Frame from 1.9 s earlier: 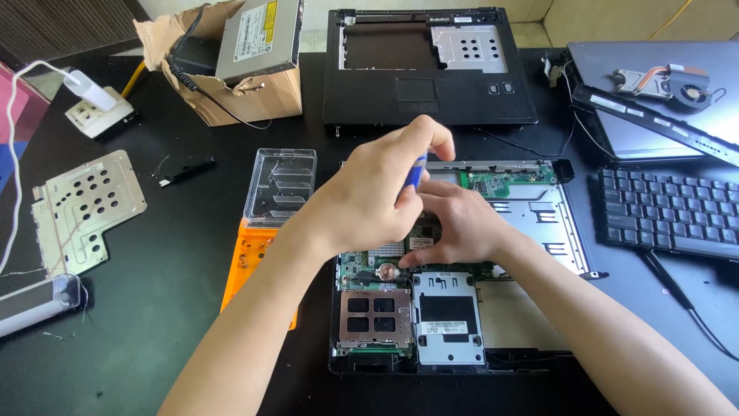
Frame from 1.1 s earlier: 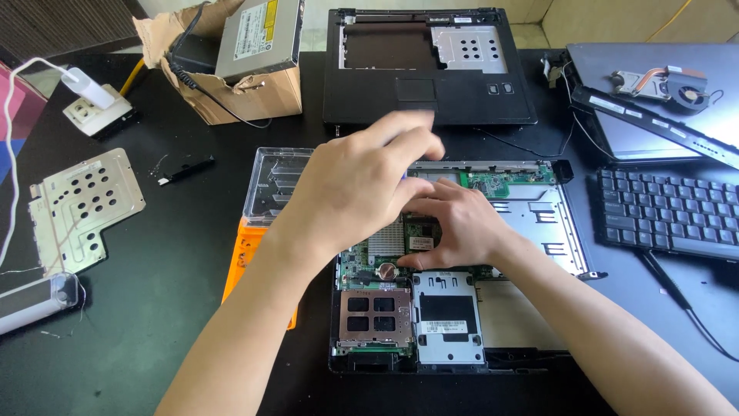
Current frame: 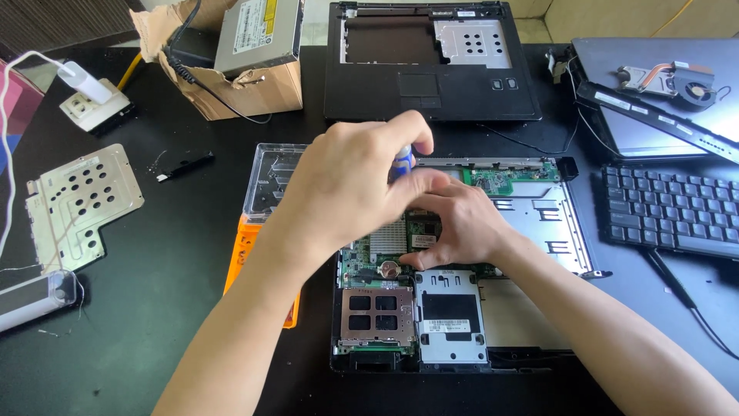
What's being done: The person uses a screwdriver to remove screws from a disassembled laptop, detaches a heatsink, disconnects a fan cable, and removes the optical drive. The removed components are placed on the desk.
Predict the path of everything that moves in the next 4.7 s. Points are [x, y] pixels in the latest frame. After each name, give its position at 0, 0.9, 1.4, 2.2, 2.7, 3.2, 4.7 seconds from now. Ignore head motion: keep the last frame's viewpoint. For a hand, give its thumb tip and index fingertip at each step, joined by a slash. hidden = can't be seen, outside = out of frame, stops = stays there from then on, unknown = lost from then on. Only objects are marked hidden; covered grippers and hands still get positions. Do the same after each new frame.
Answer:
blue-handled screwdriver: [402, 165] [395, 161] [404, 165] [399, 157] [383, 144] [341, 93] [287, 179]
small silver finned heatsink: [388, 236] [388, 236] [388, 236] [388, 236] [388, 228] [392, 221] [409, 223]
left hand: [436, 175]/[421, 151] [412, 170]/[425, 135] [420, 179]/[425, 142] [402, 177]/[421, 130] [402, 161]/[403, 112] [362, 94]/[358, 50] [405, 191]/[396, 196]
right hand: [407, 260]/[401, 208] [395, 256]/[400, 201] [395, 256]/[401, 207] [394, 252]/[403, 209] [394, 255]/[401, 205] [402, 248]/[402, 196] [416, 214]/[421, 185]

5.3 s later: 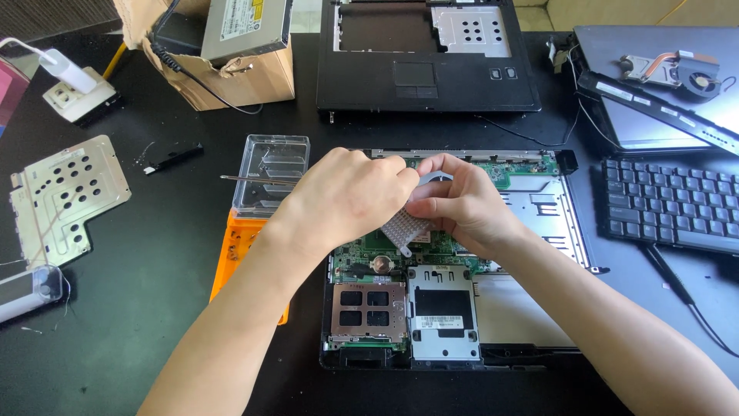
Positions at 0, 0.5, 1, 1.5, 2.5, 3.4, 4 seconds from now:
blue-handled screwdriver: [289, 183] [278, 193] [272, 194] [280, 186] [268, 161] [350, 179] [357, 173]
small silver finned heatsink: [403, 226] [404, 223] [403, 218] [404, 221] [389, 219] [391, 208] [391, 202]
left hand: [394, 181]/[392, 189] [391, 177]/[392, 184] [389, 177]/[390, 179] [398, 181]/[399, 190] [252, 172]/[253, 182] [372, 190]/[375, 190] [379, 181]/[373, 186]
right hand: [411, 207]/[418, 175] [411, 203]/[425, 175] [411, 201]/[427, 172] [410, 204]/[426, 173] [405, 207]/[417, 184] [403, 209]/[407, 173] [402, 190]/[405, 195]

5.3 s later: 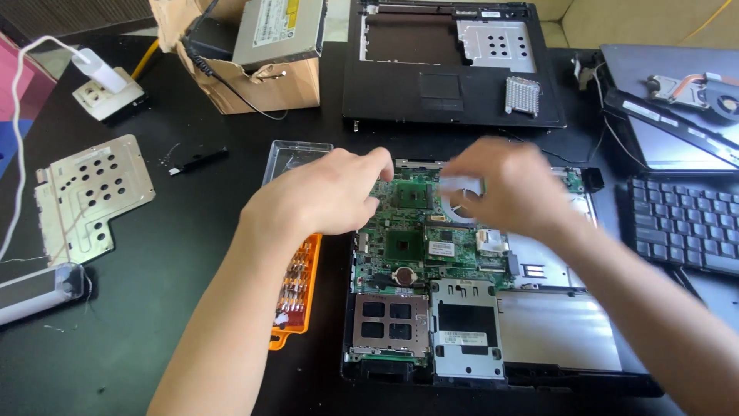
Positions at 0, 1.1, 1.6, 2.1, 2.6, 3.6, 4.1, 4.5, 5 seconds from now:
blue-handled screwdriver: hidden hidden hidden [343, 225] [353, 226] [338, 224] [352, 214] [342, 254] [290, 246]
left hand: [370, 207]/[380, 177] [402, 231]/[409, 207] [427, 248]/[416, 223] [434, 248]/[424, 237] [437, 245]/[421, 259] [445, 263]/[419, 238] [446, 260]/[417, 251] [434, 258]/[424, 257] [412, 243]/[399, 231]
right hand: [453, 192]/[442, 174] [459, 266]/[449, 218] [460, 267]/[451, 233] [460, 265]/[462, 245] [462, 269]/[462, 248] [470, 268]/[461, 233] [472, 269]/[466, 229] [480, 278]/[460, 226] [471, 279]/[461, 235]

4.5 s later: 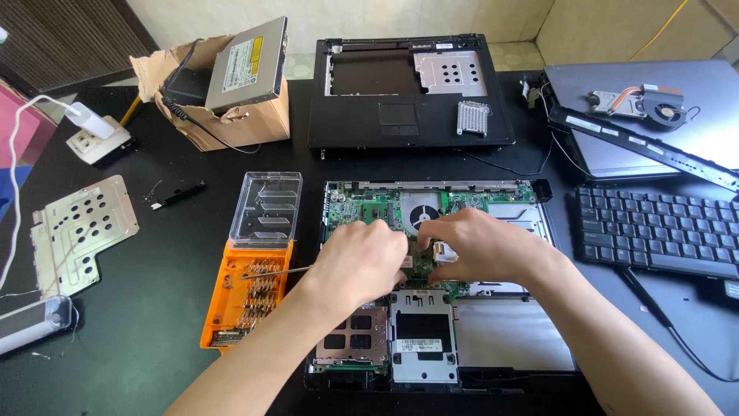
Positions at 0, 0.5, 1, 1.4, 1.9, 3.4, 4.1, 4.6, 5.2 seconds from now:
blue-handled screwdriver: [307, 269] [257, 264] [222, 258] [222, 257] [223, 248] hidden hidden [383, 250] [385, 253]
left hand: [392, 268]/[382, 268] [367, 255]/[358, 246] [341, 204]/[348, 181] [338, 210]/[344, 180] [328, 198]/[328, 178] [328, 204]/[343, 178] [360, 290]/[403, 272] [381, 267]/[395, 255] [384, 274]/[403, 259]
right hand: [433, 284]/[414, 238] [424, 285]/[415, 246] [418, 270]/[416, 245] [416, 263]/[419, 245] [414, 261]/[418, 250] [423, 387]/[425, 289] [427, 382]/[413, 285] [425, 386]/[407, 272] [425, 384]/[413, 269]

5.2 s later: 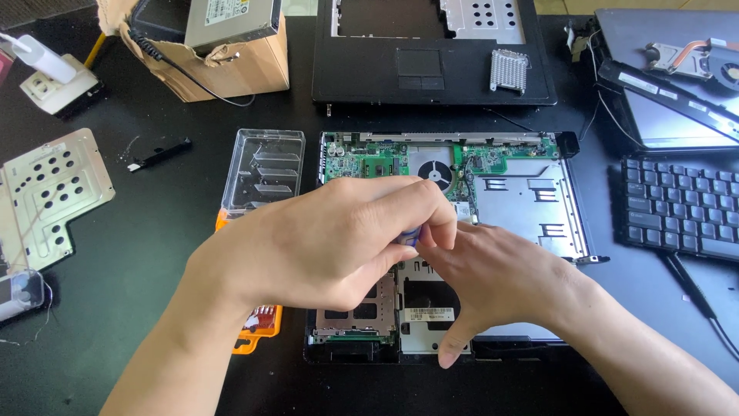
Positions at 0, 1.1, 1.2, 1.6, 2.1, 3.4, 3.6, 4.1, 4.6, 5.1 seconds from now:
left hand: [407, 261]/[435, 246] [424, 259]/[412, 215] [416, 266]/[423, 217] [404, 254]/[414, 231] [360, 252]/[420, 231] [374, 232]/[414, 245] [375, 239]/[433, 241] [388, 214]/[400, 209] [373, 236]/[433, 212] [403, 248]/[430, 222]
right hand: [439, 371]/[430, 245] [441, 375]/[426, 251] [437, 373]/[407, 239] [438, 373]/[413, 232] [440, 370]/[421, 249] [419, 311]/[424, 254] [423, 309]/[428, 268] [418, 310]/[423, 251] [417, 310]/[422, 255] [420, 306]/[431, 268]

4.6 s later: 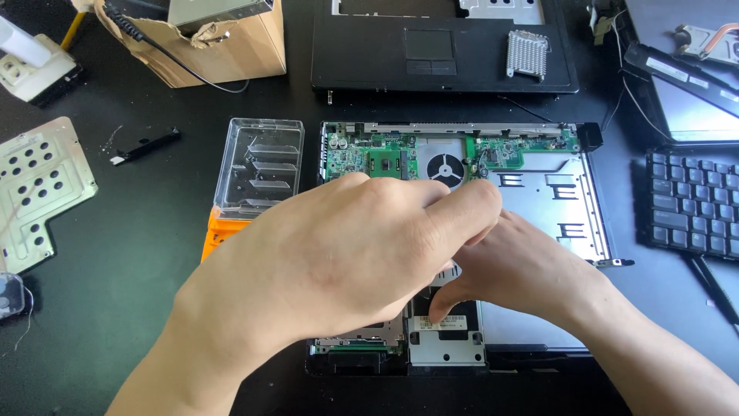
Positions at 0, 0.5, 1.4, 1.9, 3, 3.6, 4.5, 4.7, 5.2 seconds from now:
left hand: [382, 247]/[453, 221] [416, 262]/[450, 234] [395, 241]/[434, 240] [452, 243]/[457, 196] [417, 222]/[427, 204] [391, 232]/[436, 208] [434, 254]/[433, 217] [449, 248]/[433, 204] [470, 256]/[501, 203]
right hand: [426, 319]/[430, 257] [431, 317]/[442, 274] [428, 318]/[433, 268] [425, 322]/[438, 276] [430, 307]/[450, 272] [437, 301]/[437, 267] [430, 303]/[418, 240] [429, 307]/[444, 281] [452, 230]/[442, 235]

